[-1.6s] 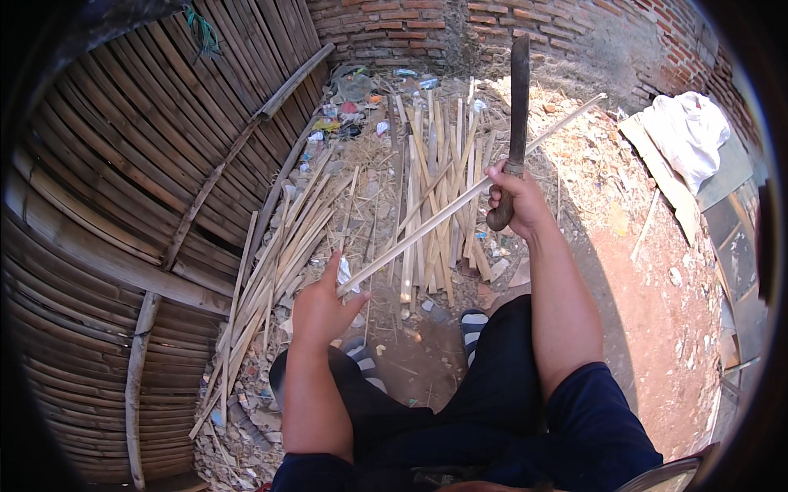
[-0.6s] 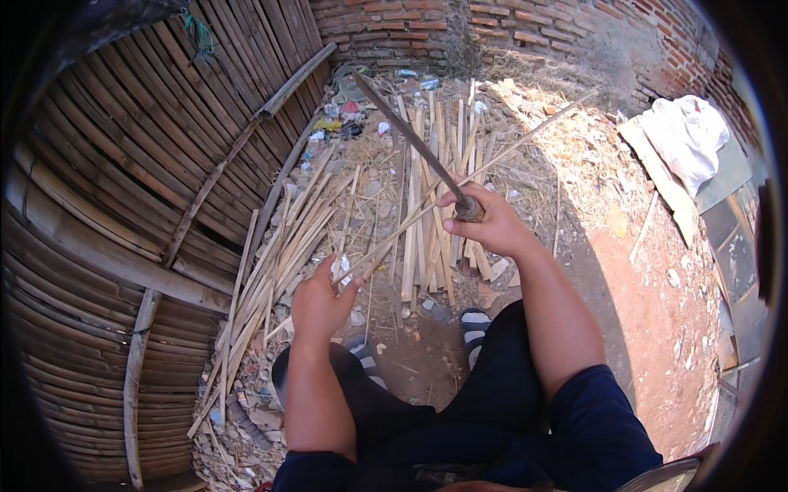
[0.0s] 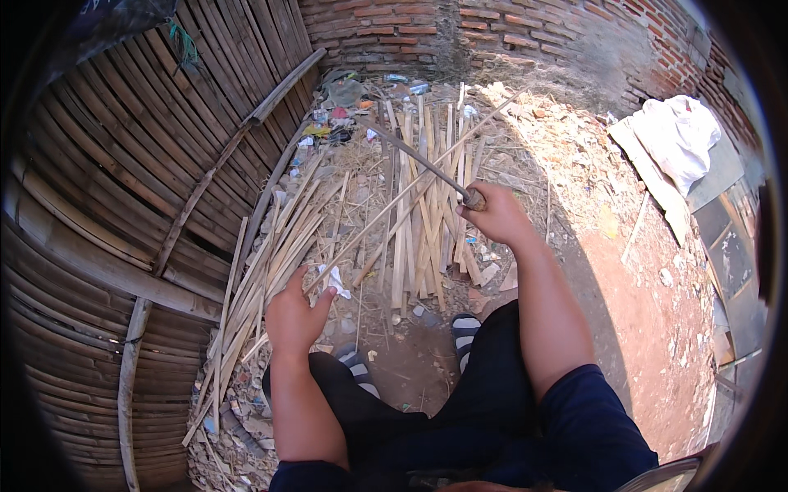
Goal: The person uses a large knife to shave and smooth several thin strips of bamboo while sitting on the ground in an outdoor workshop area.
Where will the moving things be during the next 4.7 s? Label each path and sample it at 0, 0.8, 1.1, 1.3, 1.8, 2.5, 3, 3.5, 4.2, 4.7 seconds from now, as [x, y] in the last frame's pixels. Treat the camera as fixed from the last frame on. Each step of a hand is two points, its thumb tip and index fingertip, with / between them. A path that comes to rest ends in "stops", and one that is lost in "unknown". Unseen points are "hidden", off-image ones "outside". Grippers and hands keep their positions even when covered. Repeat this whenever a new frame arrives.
large machete knife: [425, 164] [374, 201] [375, 229] [356, 275] [373, 230] [346, 309] [341, 308] stops
thin bamboo strip: [400, 197] [368, 214] [347, 310] [338, 320] [333, 289] [321, 293] [321, 308] [324, 302] [334, 298] [328, 299]
left hand: [334, 294]/[303, 271] [306, 362]/[241, 320] [289, 443]/[232, 413] [291, 446]/[237, 421] [290, 449]/[265, 432] [283, 441]/[268, 427] [297, 464]/[287, 443] [294, 458]/[280, 437] stops
right hand: [457, 215]/[466, 204] [437, 239]/[441, 220] [435, 261]/[430, 239] [422, 287]/[414, 262] [434, 260]/[436, 240] [412, 303]/[406, 281] [407, 305]/[399, 284] [403, 312]/[397, 290] [410, 316]/[399, 294] [404, 311]/[397, 290]

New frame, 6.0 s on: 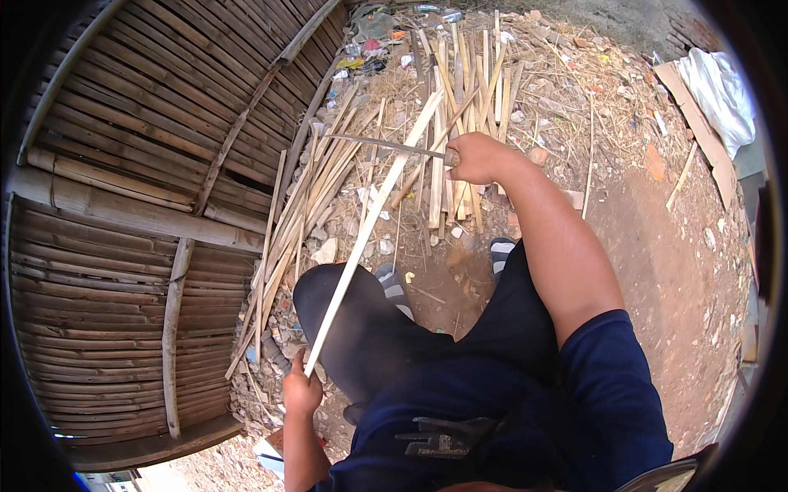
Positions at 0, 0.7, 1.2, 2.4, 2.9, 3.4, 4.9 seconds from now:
large machete knife: [393, 146] [373, 193] [383, 150] [374, 191] [373, 187] [409, 119] [389, 181]
left hand: [310, 371]/[301, 348] [311, 370]/[308, 354] [317, 373]/[318, 361] [310, 371]/[309, 358] stops
right hand: [447, 181]/[445, 160] [438, 212]/[430, 187] [447, 184]/[445, 162] [442, 210]/[435, 186] [440, 208]/[430, 182] [456, 165]/[459, 143] [456, 193]/[452, 169]

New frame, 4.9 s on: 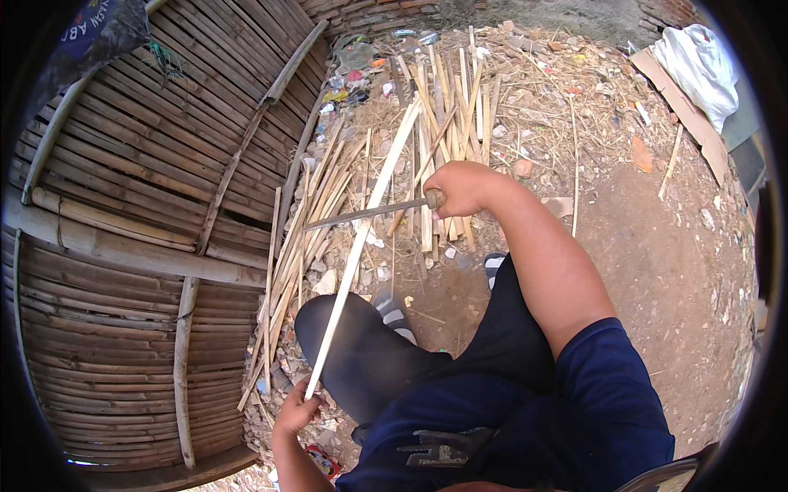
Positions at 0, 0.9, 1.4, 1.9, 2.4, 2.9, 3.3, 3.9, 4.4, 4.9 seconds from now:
large machete knife: [374, 212] [356, 252] [354, 267] [351, 276] [346, 273] [349, 246] [367, 180] [358, 206] [343, 237] [350, 224]
left hand: [322, 397]/[315, 379] [323, 392]/[318, 384] [325, 394]/[329, 402] [326, 397]/[328, 392] [323, 399]/[319, 385] [321, 398]/[320, 383] [318, 397]/[315, 380] [319, 397]/[315, 382] [317, 399]/[305, 380] [319, 399]/[312, 379]
right hand: [439, 216]/[434, 194] [423, 242]/[413, 221] [418, 250]/[402, 231] [417, 257]/[403, 239] [416, 260]/[398, 238] [414, 249]/[409, 230] [422, 209]/[418, 186] [419, 221]/[412, 200] [407, 247]/[395, 229] [417, 229]/[415, 211]

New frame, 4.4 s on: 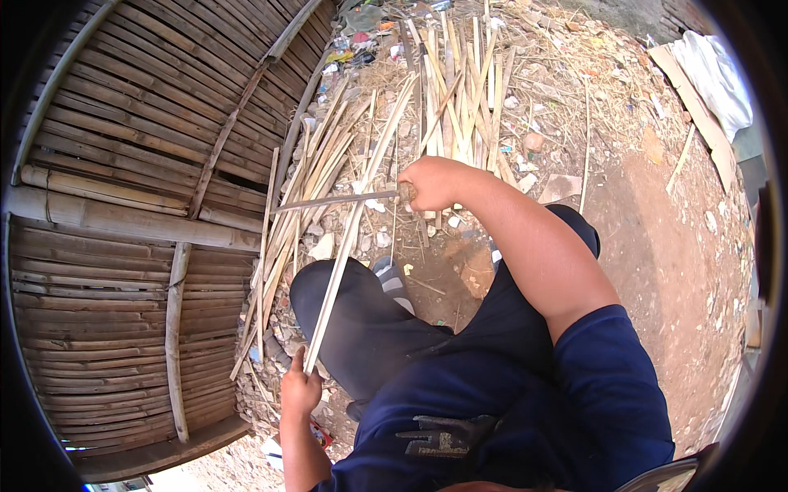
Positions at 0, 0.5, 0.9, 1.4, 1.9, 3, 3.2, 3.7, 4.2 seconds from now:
large machete knife: [345, 199] [353, 186] [350, 225] [356, 191] [437, 52] [533, 29] [527, 26] [499, 20] [521, 37]
thin bamboo strip: [353, 221] [354, 211] [351, 214] [350, 206] [348, 216] [391, 105] stops
left hand: [312, 372]/[300, 351] [314, 371]/[307, 350] [315, 371]/[311, 350] [316, 367]/[313, 350] [304, 366]/[292, 346] [287, 70]/[345, 64] [243, 122]/[345, 73] [198, 203]/[291, 113] [320, 304]/[313, 312]
right hand: [413, 213]/[400, 193] [425, 195]/[424, 175] [420, 210]/[418, 190] [428, 197]/[425, 175] [474, 107]/[483, 86] [524, 75]/[532, 76] [520, 76]/[528, 80] [507, 83]/[515, 83] [512, 74]/[518, 75]

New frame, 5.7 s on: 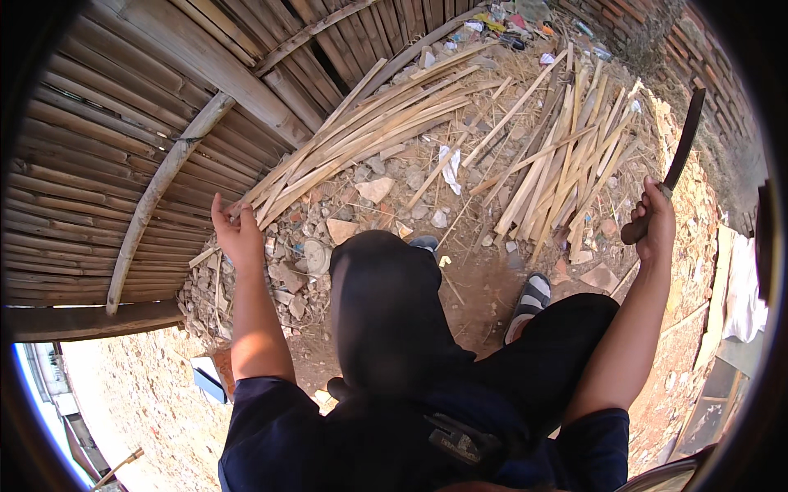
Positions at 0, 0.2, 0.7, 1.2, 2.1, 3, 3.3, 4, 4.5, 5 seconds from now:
large machete knife: [676, 169] [673, 165] [665, 156] [664, 155] [625, 141] [551, 152] [595, 133] [630, 148] [630, 148] hidden
thin bamboo strip: [339, 129] [319, 126] [348, 140] [343, 160] [336, 172] [598, 61] [633, 124] [628, 116] [559, 45] [641, 143]
left hand: [245, 204]/[219, 194] [219, 193]/[184, 182] [240, 248]/[227, 213] [294, 261]/[292, 271] [313, 267]/[301, 260] [516, 195]/[494, 157] [521, 213]/[504, 162] [537, 216]/[523, 179] [516, 166]/[496, 151] [548, 244]/[518, 173]
right hand: [647, 177]/[649, 182] [645, 178]/[644, 182] [639, 190]/[639, 189] [638, 201]/[639, 199] [622, 214]/[625, 203] [600, 223]/[607, 203] [621, 207]/[627, 198] [618, 199]/[627, 190] [604, 196]/[625, 160] [574, 169]/[560, 185]

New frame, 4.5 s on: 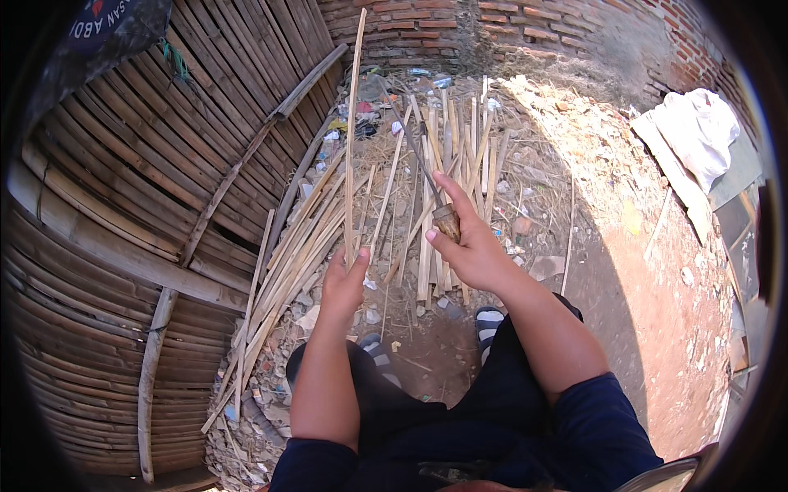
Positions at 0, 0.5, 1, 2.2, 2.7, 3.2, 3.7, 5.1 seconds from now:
large machete knife: [427, 176] hidden hidden [500, 242] [502, 244] hidden hidden [398, 182]
thin bamboo strip: [351, 135] [458, 153] [507, 140] [505, 169] [499, 175] [470, 170] [468, 143] [424, 144]
left hand: [368, 252]/[358, 248] [426, 293]/[378, 254] [467, 479]/[504, 387] unknown
right hand: [427, 231]/[433, 187] [410, 224]/[416, 240] [484, 181]/[474, 192] [492, 184]/[484, 197] [486, 190]/[477, 198] [458, 189]/[446, 204] [426, 201]/[429, 203] [461, 231]/[464, 217]

